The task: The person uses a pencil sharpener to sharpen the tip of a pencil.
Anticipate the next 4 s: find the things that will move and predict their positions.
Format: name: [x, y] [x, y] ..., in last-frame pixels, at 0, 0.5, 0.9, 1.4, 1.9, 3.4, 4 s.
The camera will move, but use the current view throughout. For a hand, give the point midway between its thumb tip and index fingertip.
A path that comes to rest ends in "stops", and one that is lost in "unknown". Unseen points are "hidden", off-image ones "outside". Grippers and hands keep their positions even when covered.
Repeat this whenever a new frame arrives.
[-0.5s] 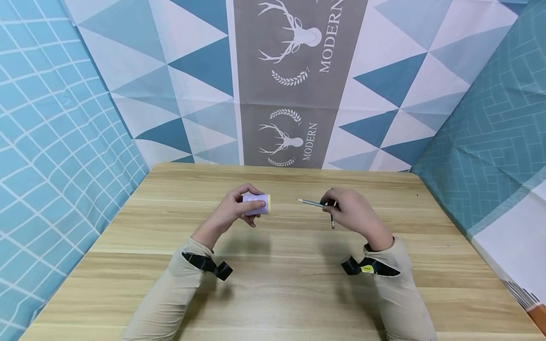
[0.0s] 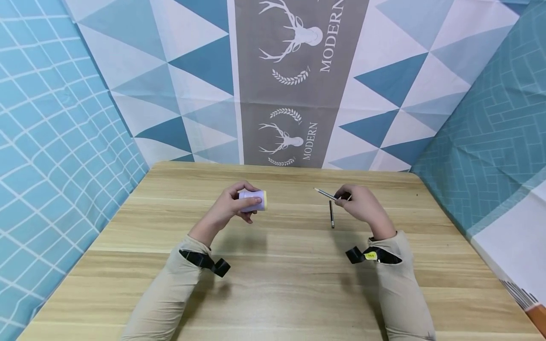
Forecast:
purple pencil sharpener with yellow top: [253, 201] [251, 200] [249, 197] [247, 195] [244, 191] [230, 181] [221, 181]
teal pencil: [334, 198] [344, 198] [351, 202] [356, 206] [357, 213] stops
left hand: [253, 199] [252, 198] [249, 195] [248, 192] [244, 189] [226, 178] [217, 178]
right hand: [333, 200] [341, 199] [345, 201] [352, 205] [352, 212] [350, 217] [355, 201]

